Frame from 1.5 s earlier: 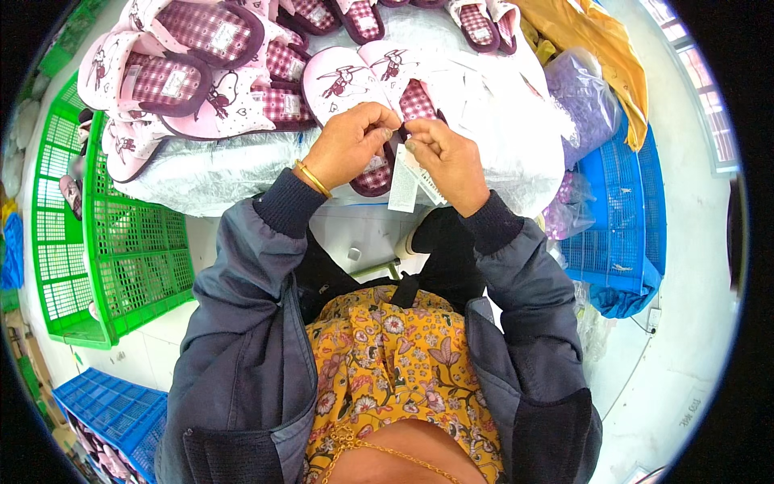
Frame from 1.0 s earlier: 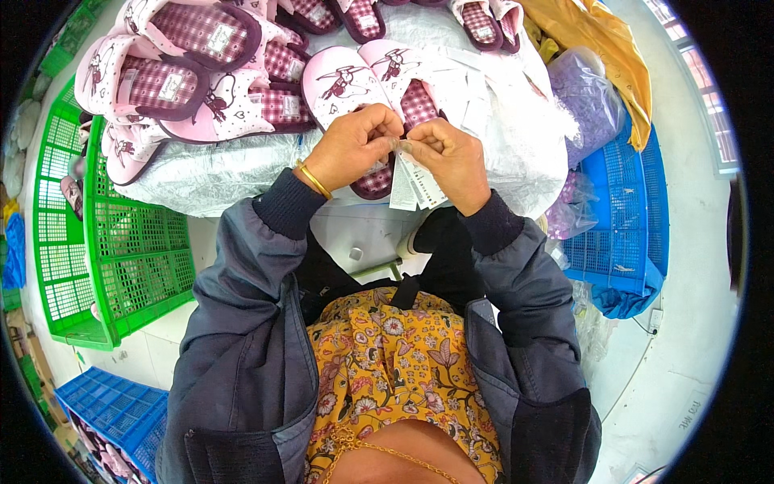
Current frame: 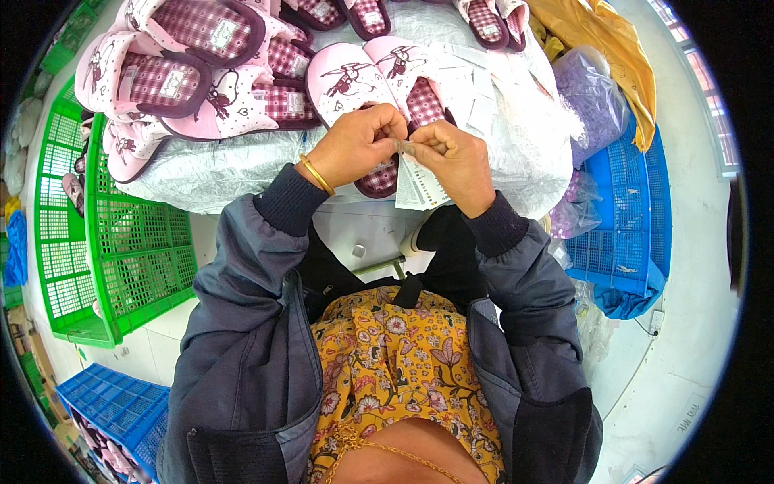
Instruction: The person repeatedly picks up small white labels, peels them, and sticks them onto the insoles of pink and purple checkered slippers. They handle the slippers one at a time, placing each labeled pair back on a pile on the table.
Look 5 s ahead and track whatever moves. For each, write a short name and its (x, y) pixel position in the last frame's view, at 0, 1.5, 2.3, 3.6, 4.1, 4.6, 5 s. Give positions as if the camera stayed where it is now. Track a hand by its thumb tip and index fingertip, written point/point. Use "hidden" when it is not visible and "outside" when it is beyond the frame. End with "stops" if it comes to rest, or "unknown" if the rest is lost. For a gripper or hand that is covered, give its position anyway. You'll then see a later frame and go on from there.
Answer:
pair of pink checkered slippers: (380, 94) (419, 42) hidden hidden hidden hidden hidden
pair of pink checkered slippers: hidden outside outside (383, 94) stops
bunch of white hang tags: (418, 183) (493, 102) hidden hidden hidden hidden hidden
left hand: (392, 146)/(398, 140) (333, 118)/(331, 111) (344, 121)/(340, 114) (319, 128)/(310, 117) (322, 123)/(317, 113) (336, 128)/(330, 117) (349, 129)/(342, 115)
right hand: (409, 148)/(415, 144) (462, 27)/(465, 18) outside (492, 68)/(505, 60) (475, 68)/(484, 67) (461, 111)/(458, 80) (460, 113)/(455, 88)

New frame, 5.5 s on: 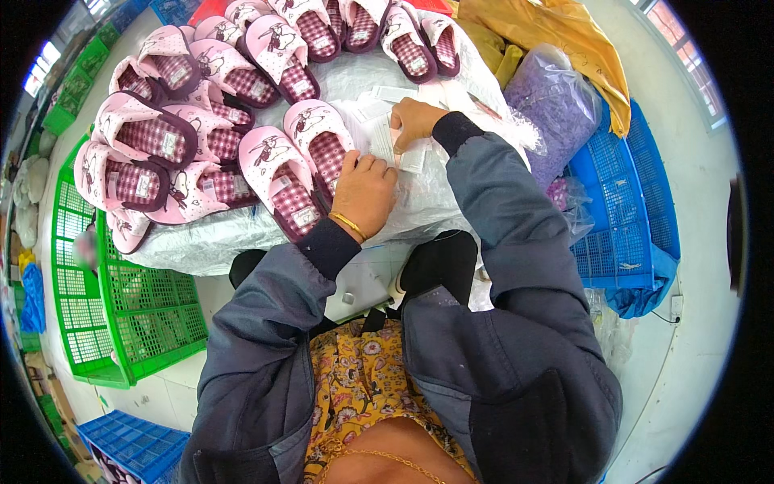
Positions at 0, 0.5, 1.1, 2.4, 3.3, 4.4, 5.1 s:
pale pink paper tag: hidden hidden hidden (397, 140) (403, 183) (458, 181) (438, 266)
left hand: (393, 197)/(393, 174) (385, 189)/(381, 178) (392, 197)/(384, 179) (384, 175)/(383, 168) (411, 163)/(405, 170) (465, 163)/(460, 164) (436, 259)/(445, 257)
right hand: (401, 154)/(398, 129) (401, 156)/(400, 132) (407, 181)/(409, 166) (391, 155)/(398, 125) (466, 190)/(469, 184) (419, 273)/(411, 286) (476, 252)/(457, 257)

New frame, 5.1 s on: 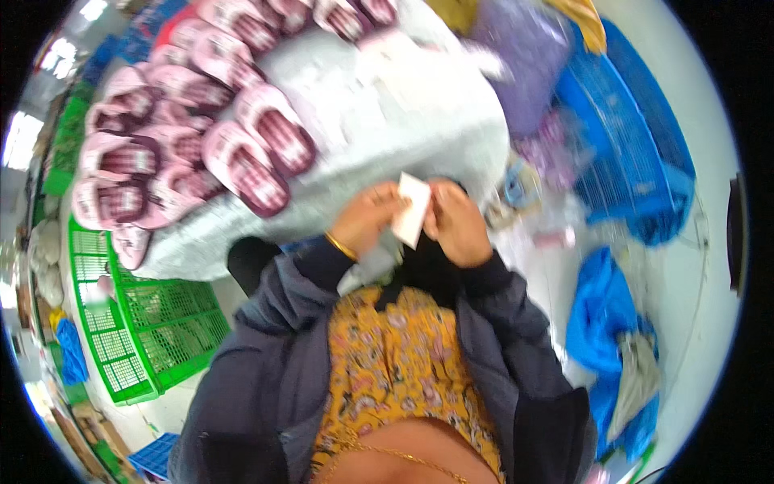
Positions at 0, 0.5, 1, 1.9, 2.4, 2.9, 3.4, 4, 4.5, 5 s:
pale pink paper tag: (411, 211) (395, 207) (383, 211) (381, 219) (384, 214) (392, 213) (372, 252) hidden hidden (369, 197)
thin clear tag string: hidden hidden hidden (400, 204) (401, 204) (400, 207) (390, 223) (396, 206) (381, 181) (349, 142)
left hand: (405, 204)/(417, 201) (388, 197)/(401, 195) (380, 202)/(387, 201) (378, 215)/(382, 208) (382, 220)/(384, 208) (381, 225)/(388, 212) (381, 220)/(388, 222) (377, 202)/(377, 201) (347, 156)/(339, 131) (339, 161)/(328, 133)
right hand: (446, 187)/(426, 196) (415, 185)/(407, 200) (411, 199)/(406, 195) (400, 211)/(406, 208) (404, 210)/(409, 208) (404, 212)/(409, 211) (395, 226)/(397, 219) (403, 210)/(406, 192) (389, 177)/(384, 176) (342, 147)/(351, 142)

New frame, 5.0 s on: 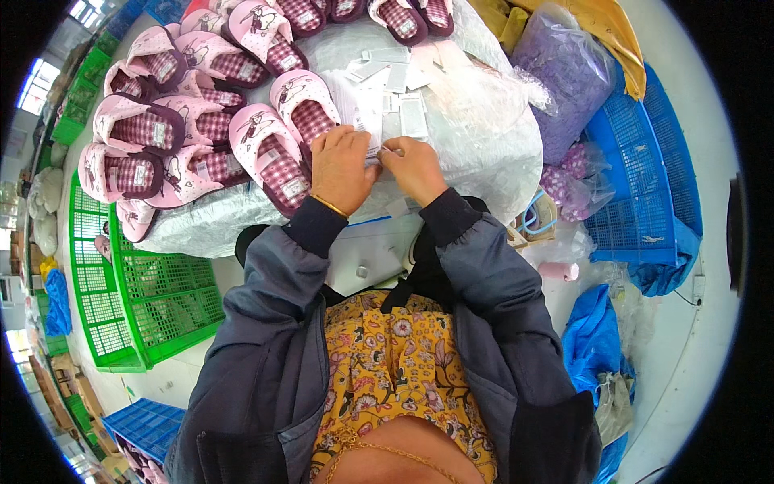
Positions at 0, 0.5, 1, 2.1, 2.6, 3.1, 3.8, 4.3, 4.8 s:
pale pink paper tag: (398, 208) (388, 220) (373, 218) (397, 240) hidden hidden hidden hidden hidden
white QR code tag: (369, 127) (371, 114) (382, 124) (421, 173) (413, 223) (407, 248) (403, 243) (397, 225) (402, 222)
thin clear tag string: (387, 149) hidden hidden hidden hidden hidden (446, 202) (425, 216) (417, 215)
left hand: (375, 167)/(369, 136) (368, 158)/(370, 135) (371, 158)/(371, 137) (403, 215)/(410, 203) (407, 217)/(403, 207) (410, 230)/(415, 226) (401, 222)/(402, 222) (397, 212)/(396, 205) (398, 216)/(395, 210)
right hand: (380, 153)/(388, 148) (379, 146)/(385, 153) (397, 146)/(400, 157) (419, 211)/(427, 183) (423, 226)/(423, 219) (445, 197)/(430, 201) (445, 202)/(431, 183) (424, 219)/(421, 210) (414, 222)/(422, 212)

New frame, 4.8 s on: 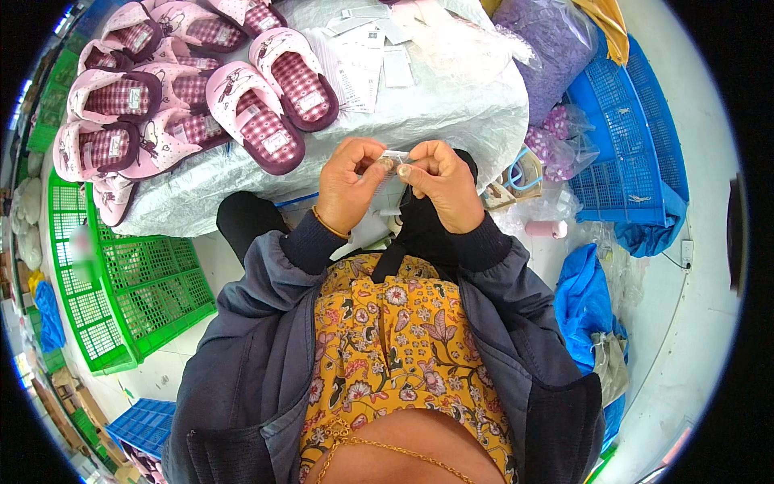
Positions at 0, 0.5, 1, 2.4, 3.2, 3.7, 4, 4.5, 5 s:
white QR code tag: (391, 169) (397, 168) (388, 198) (416, 158) (428, 141) (403, 180) (394, 170) (377, 166) (376, 170)
small white label: hidden hidden hidden (386, 59) (398, 55) (389, 53) (376, 69) (382, 89) (379, 100)
thin clear tag string: (405, 162) (404, 163) (393, 183) (440, 151) (454, 152) (443, 155) (418, 136) (372, 107) (371, 116)
left hand: (386, 165)/(382, 158) (389, 175)/(388, 168) (386, 177)/(386, 180) (385, 63)/(377, 46) (374, 35)/(362, 36) (362, 39)/(353, 42) (350, 58)/(347, 55) (358, 83)/(361, 68) (363, 93)/(366, 78)
right hand: (403, 169)/(410, 160) (405, 170)/(410, 163) (395, 186)/(397, 181) (438, 155)/(441, 149) (461, 148)/(455, 146) (444, 154)/(443, 151) (418, 137)/(417, 131) (373, 114)/(386, 79) (373, 122)/(380, 89)

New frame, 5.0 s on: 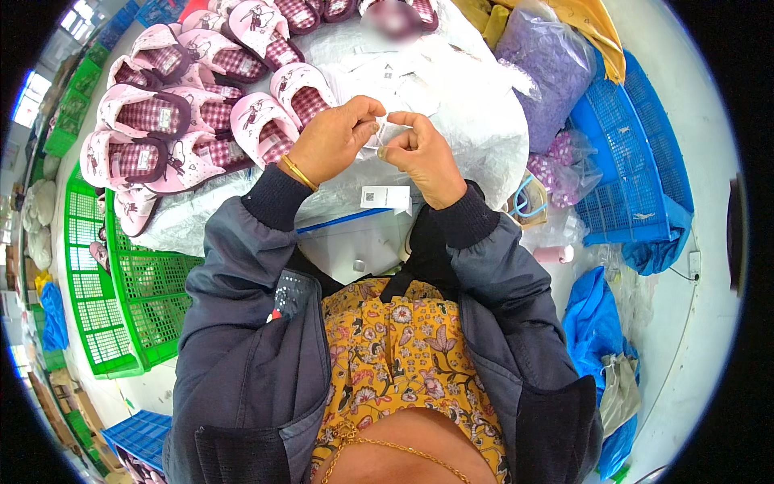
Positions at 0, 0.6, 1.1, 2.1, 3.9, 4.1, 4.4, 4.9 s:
white QR code tag: (386, 197) (382, 200) (364, 210) (408, 205) stops
small white label: (388, 133) (377, 169) (386, 189) (406, 191) (411, 194) stops
small white label: hidden hidden hidden (380, 86) (361, 53) (354, 53) (373, 58) hidden
thin clear tag string: (381, 148) (386, 163) (389, 181) (416, 181) (430, 185) stops
left hand: (374, 127)/(376, 113) (372, 159)/(382, 150) (382, 171)/(385, 164) (375, 89)/(376, 74) (351, 56)/(344, 44) (342, 57)/(336, 42) (368, 57)/(373, 47) (384, 79)/(382, 72)
right hand: (383, 153)/(389, 123) (387, 174)/(389, 158) (391, 184)/(394, 164) (418, 185)/(417, 186) (431, 187)/(429, 185) unknown

